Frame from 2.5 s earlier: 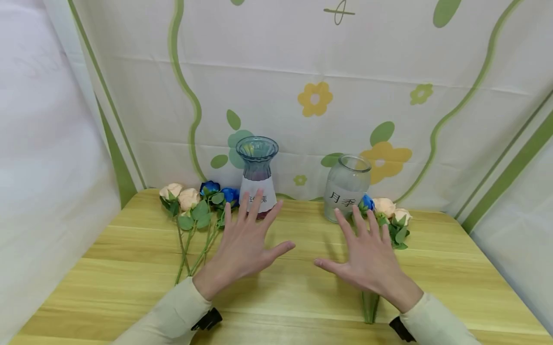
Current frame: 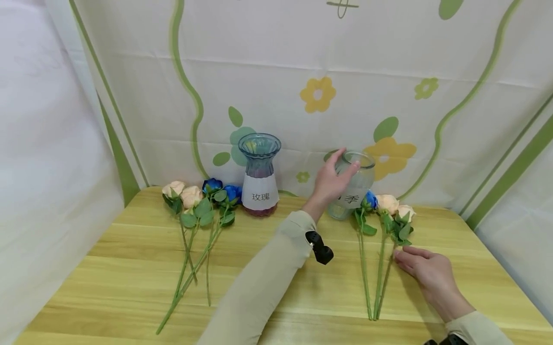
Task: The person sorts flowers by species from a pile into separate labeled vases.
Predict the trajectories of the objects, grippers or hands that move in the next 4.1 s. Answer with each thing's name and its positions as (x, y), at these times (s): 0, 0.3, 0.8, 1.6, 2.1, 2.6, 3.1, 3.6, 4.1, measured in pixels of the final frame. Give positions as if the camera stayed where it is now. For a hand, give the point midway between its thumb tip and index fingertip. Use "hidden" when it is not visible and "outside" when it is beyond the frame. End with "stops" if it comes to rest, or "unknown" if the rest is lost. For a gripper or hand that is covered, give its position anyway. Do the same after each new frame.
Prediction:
peach rose with dark stem: (395, 246) (395, 247) (397, 245) (445, 195) (450, 184) (455, 173) (461, 162) (437, 149) (409, 141)
right hand: (402, 250) (395, 252) (398, 251) (427, 204) unknown

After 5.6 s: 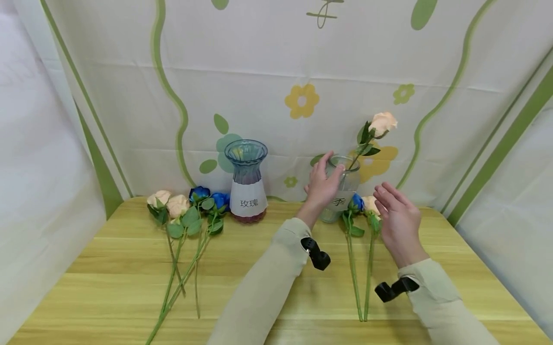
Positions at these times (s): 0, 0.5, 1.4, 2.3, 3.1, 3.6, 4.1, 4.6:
large peach rose with bud and green stem: (372, 243) (372, 243) (372, 243) (372, 244) (386, 226) (419, 200) (436, 189) (446, 185)
right hand: (383, 183) (395, 205) (378, 247) (371, 250) (378, 233) (403, 206) (420, 188) (428, 177)

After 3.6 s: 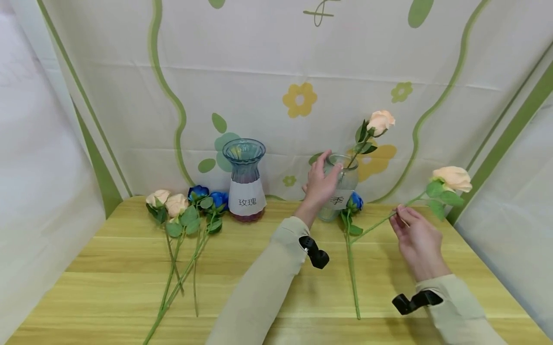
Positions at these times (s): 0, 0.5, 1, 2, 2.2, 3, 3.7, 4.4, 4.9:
large peach rose with bud and green stem: (415, 199) (432, 188) (442, 184) (423, 155) (412, 152) (383, 141) (365, 155) stops
right hand: (402, 205) (418, 187) (426, 176) (395, 152) (385, 152) (360, 155) (360, 173) (356, 189) (354, 193)

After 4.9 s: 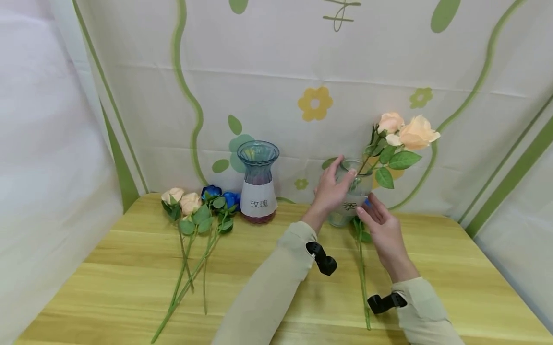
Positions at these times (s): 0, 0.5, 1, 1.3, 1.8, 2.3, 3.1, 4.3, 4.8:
peach rose with dark stem: (181, 232) (181, 232) (181, 232) (181, 232) (181, 232) (181, 232) (175, 222) (179, 193) (195, 189)
left hand: (350, 161) (321, 170) (274, 189) (240, 198) (184, 216) (172, 236) (177, 234) (196, 203) (218, 192)

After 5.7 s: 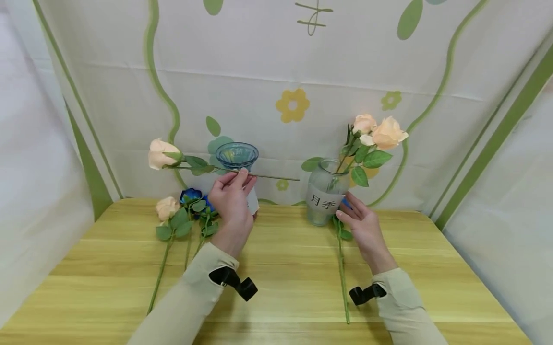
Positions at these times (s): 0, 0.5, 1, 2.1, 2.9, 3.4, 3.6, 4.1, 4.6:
peach rose with dark stem: (216, 169) (241, 161) (263, 148) (298, 146) (313, 143) (320, 143) (321, 146) (319, 149) (329, 157)
left hand: (240, 170) (265, 160) (284, 152) (313, 153) (322, 149) (328, 154) (329, 157) (323, 148) (328, 150)

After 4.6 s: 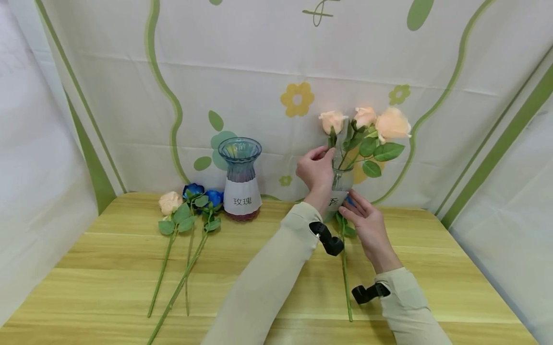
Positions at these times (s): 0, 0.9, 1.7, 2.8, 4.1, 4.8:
peach rose with light green stem: (172, 241) (172, 241) (172, 241) (168, 245) (171, 196) (188, 182)
left hand: (333, 146) (282, 180) (184, 213) (161, 249) (176, 198) (197, 181)

